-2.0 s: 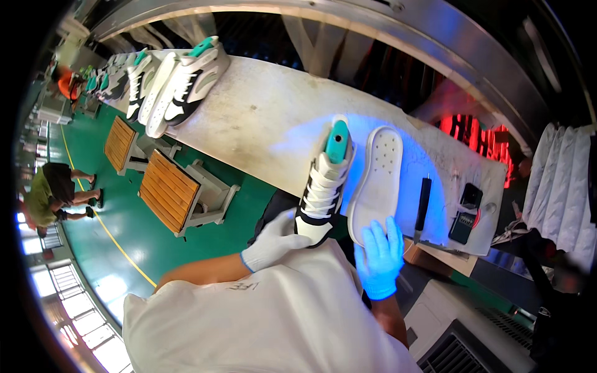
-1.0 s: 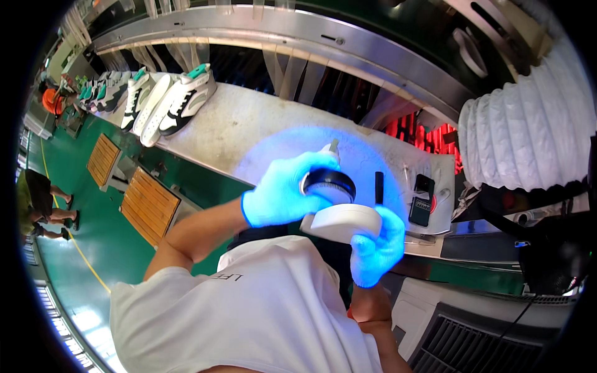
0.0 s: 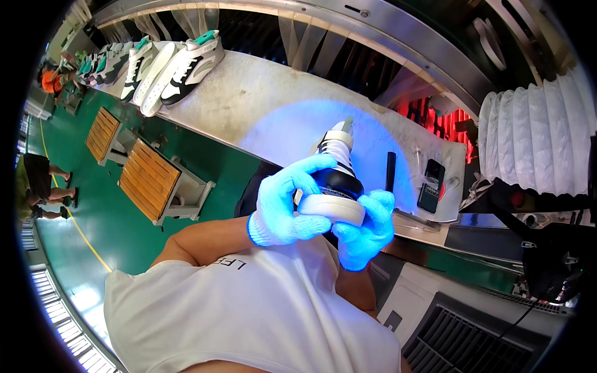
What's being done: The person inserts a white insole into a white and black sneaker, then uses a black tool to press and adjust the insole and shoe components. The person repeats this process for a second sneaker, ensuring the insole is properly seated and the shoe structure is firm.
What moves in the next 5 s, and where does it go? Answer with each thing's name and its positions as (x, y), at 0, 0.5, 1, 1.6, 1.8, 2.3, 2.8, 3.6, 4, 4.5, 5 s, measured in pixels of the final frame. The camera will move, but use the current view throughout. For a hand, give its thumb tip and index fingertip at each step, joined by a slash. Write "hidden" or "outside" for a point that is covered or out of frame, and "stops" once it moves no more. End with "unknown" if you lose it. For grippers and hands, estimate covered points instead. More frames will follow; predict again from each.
white and black high-top sneaker: (336, 166) (336, 168) (337, 169) (340, 166) (340, 167) (335, 155) (330, 148) (334, 157) (332, 150) (319, 146) (317, 143)
white shoe sole: (332, 209) (332, 215) (331, 214) (326, 209) (322, 211) (304, 190) (295, 179) (310, 190) (311, 178) (301, 171) (299, 171)
left hand: (326, 226)/(317, 195) (326, 228)/(312, 199) (327, 228)/(311, 199) (314, 225)/(340, 179) (304, 227)/(336, 178) (292, 178)/(308, 150) (287, 177)/(299, 144) (313, 206)/(316, 153) (315, 192)/(317, 144) (302, 179)/(302, 136) (299, 181)/(301, 140)
right hand: (326, 226)/(360, 199) (325, 225)/(358, 210) (321, 226)/(358, 211) (311, 219)/(348, 200) (304, 218)/(347, 186) (278, 190)/(324, 160) (269, 186)/(316, 150) (287, 202)/(330, 171) (283, 186)/(328, 159) (283, 180)/(323, 156) (284, 182)/(320, 155)

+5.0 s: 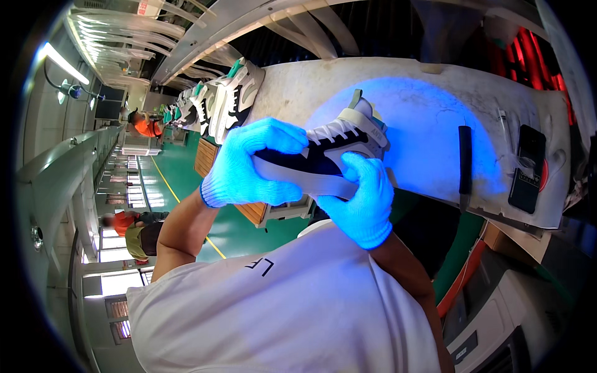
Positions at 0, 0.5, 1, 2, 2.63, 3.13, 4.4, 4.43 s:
white and black high-top sneaker: (331, 145) (324, 138) (332, 138) (351, 194) (377, 174) (376, 151) (364, 140) (365, 140)
white shoe sole: (312, 182) (311, 173) (299, 174) (335, 234) (369, 219) (373, 191) (397, 182) (398, 183)
left hand: (298, 197)/(297, 151) (288, 172)/(295, 125) (303, 161)/(305, 138) (350, 244)/(342, 210) (371, 230)/(362, 201) (380, 203)/(372, 175) (400, 201)/(401, 168) (400, 202)/(401, 168)
right hand: (316, 191)/(344, 156) (311, 183)/(333, 149) (310, 186)/(333, 150) (316, 261)/(356, 206) (393, 255)/(439, 199) (402, 218)/(427, 173) (457, 143)/(484, 124) (457, 145)/(484, 126)

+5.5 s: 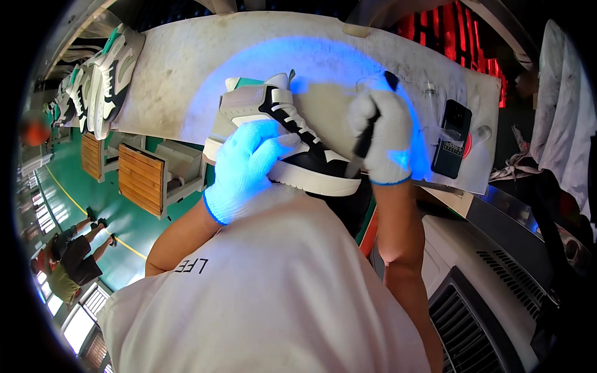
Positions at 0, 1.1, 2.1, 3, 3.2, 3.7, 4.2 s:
white and black high-top sneaker: (285, 126) (279, 116) (303, 87) (271, 106) (272, 102) (296, 79) (313, 85)
white shoe sole: (285, 173) (229, 154) (348, 93) (345, 90) (338, 92) (351, 73) (368, 78)
black-handled tool: (371, 126) (389, 126) stops
left hand: (288, 166)/(291, 139) (302, 184)/(309, 146) (233, 148)/(257, 76) (245, 169)/(283, 78) (241, 182)/(301, 80) (287, 94)/(298, 39) (314, 95)/(315, 45)
right hand: (372, 81)/(373, 112) (312, 180)/(324, 130) (360, 75)/(340, 63) (368, 132)/(350, 37) (369, 135)/(357, 24) (382, 68)/(363, 8) (406, 74)/(383, 13)

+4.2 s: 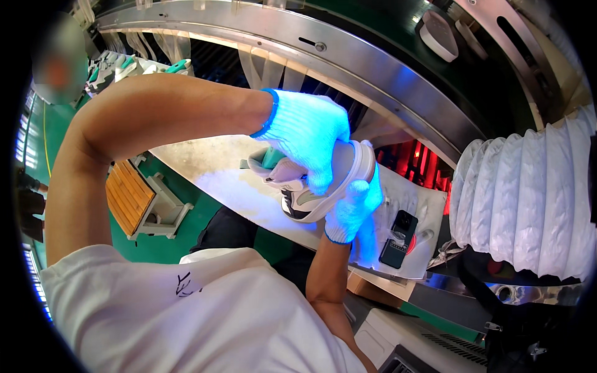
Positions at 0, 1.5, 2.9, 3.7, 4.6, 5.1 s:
white and black high-top sneaker: (312, 182) (292, 219) (255, 166) (250, 184) (244, 188) (238, 191)
white shoe sole: (343, 185) (323, 240) (244, 204) (251, 213) (234, 217) (226, 218)
black-handled tool: (351, 223) (351, 223) (281, 188) (357, 205) (357, 223) (357, 223)
left hand: (314, 187)/(320, 159) (289, 289)/(307, 264) (233, 216)/(257, 157) (231, 218)/(223, 171) (225, 196)/(229, 160) (217, 229)/(210, 167)
right hand: (362, 185)/(364, 145) (346, 258)/(344, 226) (332, 140)/(310, 165) (349, 201)/(377, 187) (267, 228)/(291, 188) (252, 225)/(279, 188)

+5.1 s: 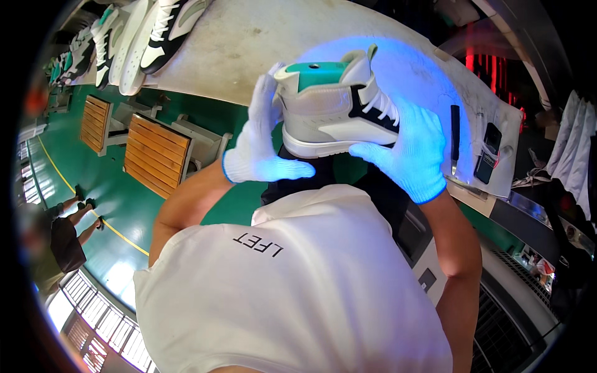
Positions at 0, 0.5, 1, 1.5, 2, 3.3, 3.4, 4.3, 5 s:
white and black high-top sneaker: (336, 107) (326, 116) (334, 82) (344, 81) (388, 92) (376, 92) (379, 93) (389, 92) (387, 97)
white shoe sole: (326, 148) (328, 156) (340, 124) (340, 126) (383, 122) (365, 125) (368, 125) (388, 125) (387, 126)
black-handled tool: (455, 136) (455, 136) (455, 136) (455, 136) (455, 136) (455, 136) (455, 136) (456, 97) (457, 104)
left hand: (315, 166)/(291, 82) (317, 166)/(324, 106) (349, 120)/(282, 51) (333, 108)/(340, 43) (397, 74)/(410, 51) (321, 119)/(342, 61) (339, 134)/(370, 60) (371, 126)/(423, 62) (391, 133)/(419, 64)
right hand: (357, 149)/(389, 98) (352, 157)/(386, 101) (360, 130)/(388, 85) (346, 111)/(367, 88) (430, 63)/(417, 64) (420, 66)/(415, 63) (422, 65)/(415, 62) (474, 64)/(460, 60) (478, 71)/(466, 75)

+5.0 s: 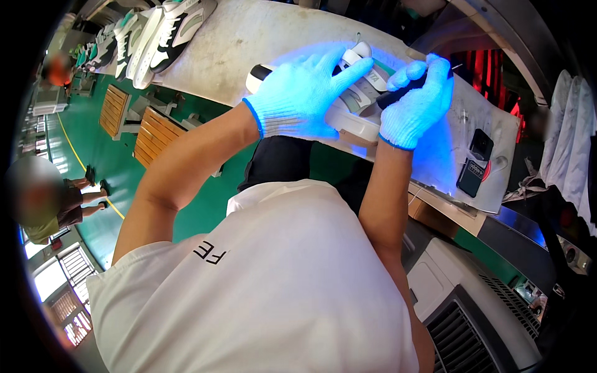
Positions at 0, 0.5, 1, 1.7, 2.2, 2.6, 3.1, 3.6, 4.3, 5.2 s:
white and black high-top sneaker: (340, 93) (338, 90) (341, 86) (339, 89) (339, 90) (337, 98) (330, 111) (330, 109) (337, 105) (305, 119)
white shoe sole: (340, 122) (344, 120) (345, 117) (345, 122) (351, 125) (346, 131) (335, 153) (335, 152) (325, 138) (320, 102)
black-handled tool: (403, 91) (399, 89) (390, 108) (403, 96) (453, 125) (420, 118) (424, 130) stops
left hand: (350, 130)/(370, 59) (342, 128)/(375, 55) (335, 120)/(371, 51) (349, 136)/(371, 49) (350, 133)/(374, 62) (346, 136)/(365, 72) (331, 140)/(350, 102) (339, 130)/(353, 96) (330, 141)/(327, 81) (294, 112)/(289, 99)
right hand: (440, 60)/(425, 66) (429, 47)/(419, 58) (428, 59)/(407, 55) (448, 70)/(425, 60) (482, 88)/(469, 89) (456, 88)/(447, 89) (369, 160)/(377, 125) (332, 148)/(370, 108) (340, 142)/(375, 107) (357, 148)/(345, 118)

